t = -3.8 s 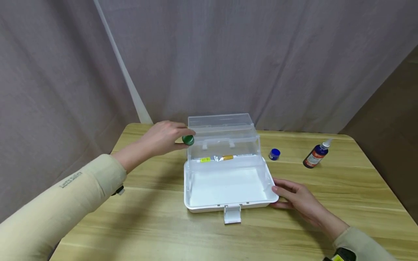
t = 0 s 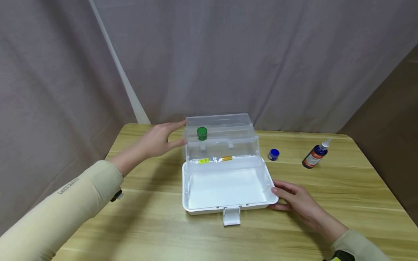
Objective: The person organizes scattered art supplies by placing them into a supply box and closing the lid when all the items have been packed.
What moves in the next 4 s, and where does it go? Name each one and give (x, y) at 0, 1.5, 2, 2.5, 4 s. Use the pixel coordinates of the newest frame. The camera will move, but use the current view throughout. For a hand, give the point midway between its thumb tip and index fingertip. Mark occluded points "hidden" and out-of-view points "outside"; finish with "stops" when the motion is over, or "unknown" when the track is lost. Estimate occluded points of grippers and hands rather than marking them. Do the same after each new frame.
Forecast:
left hand: (194, 132) (192, 180) (195, 185) stops
right hand: (276, 184) (276, 184) (276, 184) (276, 184) (281, 152)

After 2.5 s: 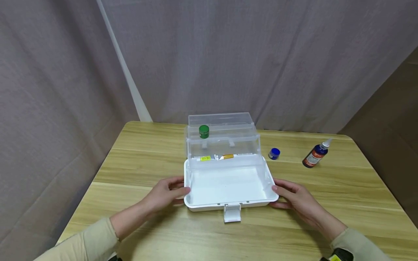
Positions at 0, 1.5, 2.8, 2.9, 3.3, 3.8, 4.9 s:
small blue paint jar: (274, 154) (274, 154) (274, 153) (274, 154) (274, 154) (272, 154) (274, 145)
right hand: (277, 182) (281, 151) (278, 152) (279, 152) (279, 152) (277, 152) (278, 144)

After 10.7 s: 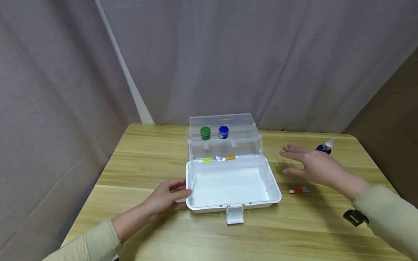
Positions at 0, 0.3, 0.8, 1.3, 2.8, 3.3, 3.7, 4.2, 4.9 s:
red-orange paint tube with white cap: (298, 191) (298, 191) (298, 191) (298, 191) (298, 192) (296, 191) (294, 190) (294, 189) (291, 176)
right hand: (288, 162) (289, 167) (292, 178) (297, 186) (298, 191) (299, 190) (297, 188) (295, 187) (296, 175)

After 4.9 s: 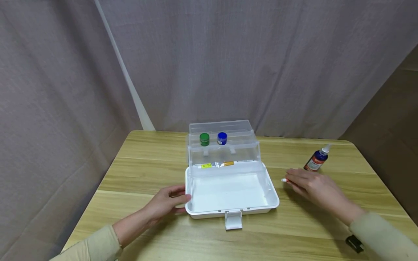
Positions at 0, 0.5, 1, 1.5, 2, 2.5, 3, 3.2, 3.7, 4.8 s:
red-orange paint tube with white cap: (288, 181) (279, 168) (267, 163) (252, 163) (246, 164) stops
right hand: (293, 179) (285, 166) (272, 162) (256, 163) (252, 164) (252, 163) (251, 162) (251, 163) (253, 162) (283, 160)

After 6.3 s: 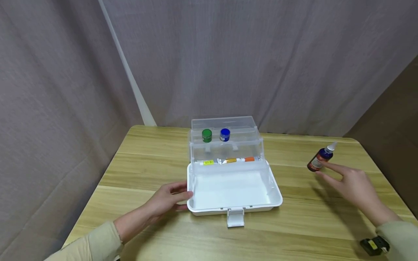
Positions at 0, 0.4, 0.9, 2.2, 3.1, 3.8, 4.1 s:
dark blue bottle with white nozzle: (321, 159) (321, 159) (321, 159) (320, 157) (320, 158) (318, 155) (315, 151)
right hand: (325, 166) (330, 166) (334, 164) (328, 156) (327, 154) (327, 150) (323, 147)

